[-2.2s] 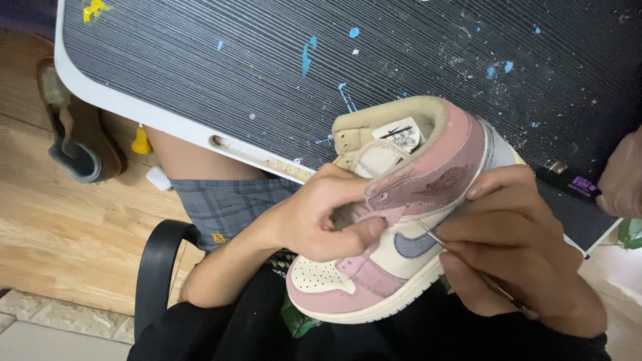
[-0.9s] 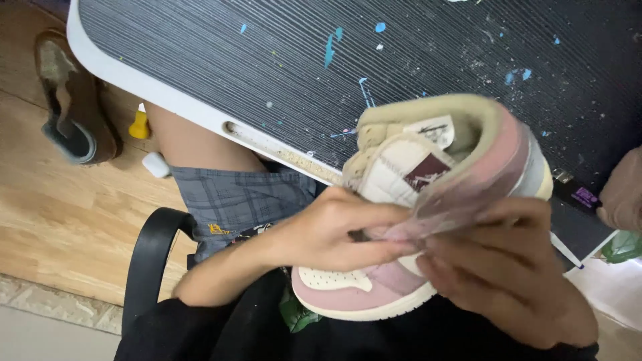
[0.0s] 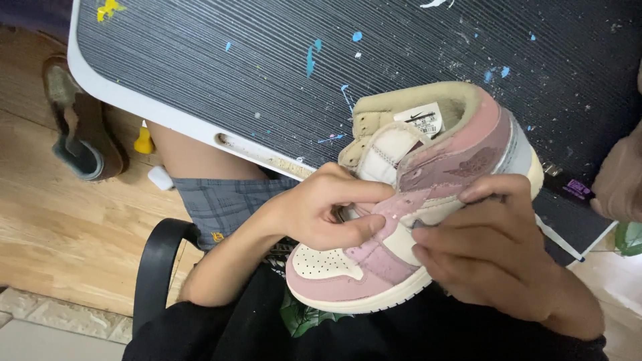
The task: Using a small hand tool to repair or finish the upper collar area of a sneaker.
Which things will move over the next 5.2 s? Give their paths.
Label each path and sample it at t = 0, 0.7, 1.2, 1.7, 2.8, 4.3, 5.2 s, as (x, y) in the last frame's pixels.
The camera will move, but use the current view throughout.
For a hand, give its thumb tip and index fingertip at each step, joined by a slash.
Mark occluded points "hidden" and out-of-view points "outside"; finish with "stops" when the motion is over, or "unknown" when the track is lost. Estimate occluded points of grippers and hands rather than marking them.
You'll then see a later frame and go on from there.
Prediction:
left hand: (386, 223)/(406, 213) (385, 224)/(402, 217) (384, 220)/(394, 222) (384, 222)/(399, 218) (384, 221)/(400, 212) (387, 231)/(407, 209) (386, 228)/(408, 210)
right hand: (416, 235)/(434, 260) (425, 249)/(429, 251) (433, 231)/(442, 238) (411, 245)/(423, 257) (412, 243)/(435, 261) (403, 238)/(419, 259) (412, 243)/(423, 259)

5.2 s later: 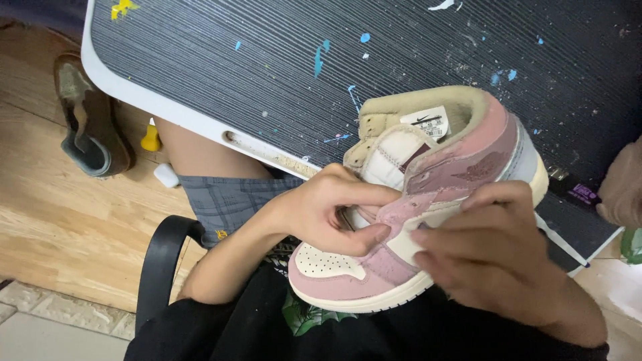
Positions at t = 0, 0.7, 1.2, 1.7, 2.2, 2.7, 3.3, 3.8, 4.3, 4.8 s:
pink and cream high-top sneaker: (417, 199) (418, 198) (416, 199) (424, 207) (419, 213) (424, 224) (429, 238) (430, 224) (421, 229) (398, 221)
thin metal precision screwdriver: hidden hidden hidden (514, 236) (515, 243) (518, 238) (595, 195) (528, 77) stops
white toothbrush: (560, 241) (560, 241) (560, 241) (560, 241) (560, 241) (560, 241) (556, 234) (554, 231) (512, 268) (484, 217)
left hand: (391, 228)/(413, 211) (390, 226)/(416, 208) (392, 227)/(408, 213) (423, 203)/(398, 228) (387, 190)/(390, 204) (426, 259)/(403, 226) (394, 280)/(396, 206) (383, 266)/(401, 237) (380, 256)/(396, 225) (360, 278)/(392, 204)
right hand: (416, 244)/(428, 260) (429, 238)/(447, 255) (427, 240)/(436, 258) (504, 220)/(497, 231) (499, 217)/(513, 228) (504, 213)/(521, 225) (603, 160)/(590, 143) (581, 222)/(597, 229) (516, 261)/(511, 267) (448, 210)/(521, 234)

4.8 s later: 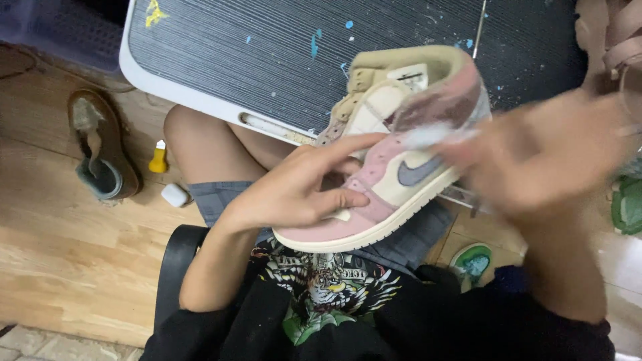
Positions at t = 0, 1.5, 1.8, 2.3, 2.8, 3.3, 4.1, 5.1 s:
pink and cream high-top sneaker: (393, 148) (404, 160) (404, 159) (417, 164) (413, 159) (418, 159) (425, 158) (412, 166)
white toothbrush: (461, 133) (433, 170) (404, 195) (427, 219) (466, 187) (431, 210) (443, 212) (501, 148)
left hand: (368, 204)/(386, 137) (372, 207)/(404, 171) (369, 206)/(403, 161) (390, 211)/(414, 171) (391, 161)/(360, 204) (430, 178)/(435, 186) (427, 174)/(419, 203) (409, 123)/(454, 127)
right hand: (432, 138)/(491, 135) (429, 181)/(440, 175) (420, 180)/(469, 158) (409, 232)/(448, 215) (502, 224)/(512, 229) (416, 221)/(444, 218) (453, 246)/(471, 258) (474, 175)/(544, 183)

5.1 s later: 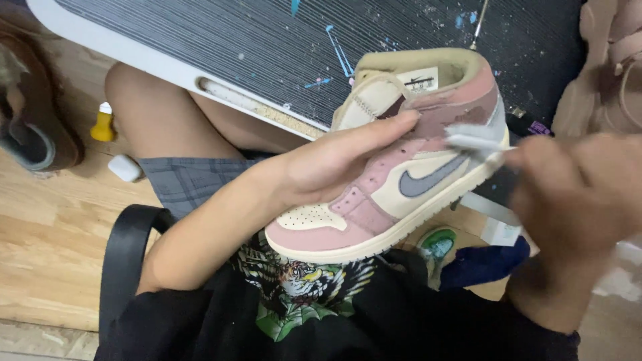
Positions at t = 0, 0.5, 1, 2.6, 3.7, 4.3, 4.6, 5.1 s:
pink and cream high-top sneaker: (406, 165) (402, 163) (405, 164) (410, 158) (404, 150) (399, 147) stops
white toothbrush: (494, 145) (388, 198) (593, 131) (526, 93) stops
slim metal craft knife: hidden hidden hidden hidden (431, 188) (426, 179) stops
left hand: (409, 117)/(455, 123) (408, 119)/(456, 125) (399, 119)/(435, 113) (393, 120)/(441, 134) (395, 128)/(440, 149) (394, 125)/(443, 146) (395, 119)/(446, 143) (396, 118)/(447, 145)
right hand: (463, 172)/(531, 184) (455, 219)/(462, 192) (597, 152)/(631, 118) (499, 287)/(479, 265) (476, 225)/(442, 198) (488, 202)/(446, 190) (486, 210)/(442, 190) (493, 224)/(441, 196)

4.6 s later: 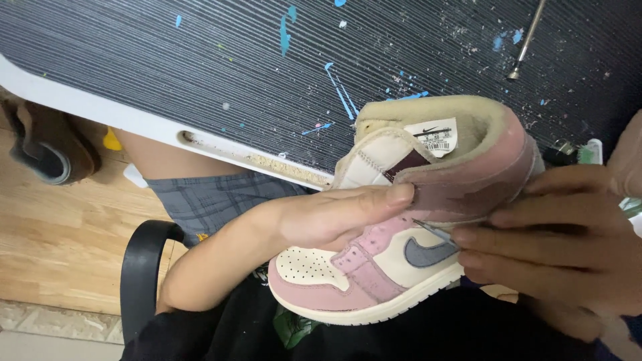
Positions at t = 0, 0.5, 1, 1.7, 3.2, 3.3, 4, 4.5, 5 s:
left hand: (409, 191)/(473, 203) (409, 191)/(474, 208) (409, 193)/(476, 215) stops
right hand: (518, 294)/(464, 258) (526, 315)/(463, 258) (507, 285)/(464, 261) (515, 294)/(462, 257) (503, 280)/(466, 260) (508, 282)/(466, 257) (510, 279)/(469, 253) (511, 277)/(464, 250) (511, 286)/(457, 257)

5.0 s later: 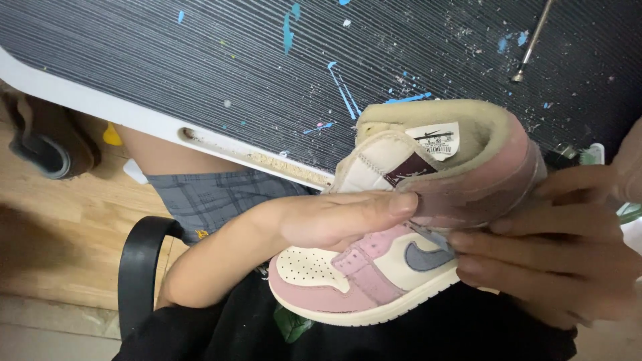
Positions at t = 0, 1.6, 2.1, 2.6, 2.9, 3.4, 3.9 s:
slim metal craft knife: (439, 240) (476, 255) (479, 251) (479, 249) (480, 249) (479, 247) (485, 250)
right hand: (513, 291)/(459, 260) (503, 287)/(491, 242) (506, 270)/(483, 248) (500, 261)/(485, 248) (501, 261)/(484, 248) (507, 258)/(481, 248) (508, 261)/(500, 253)

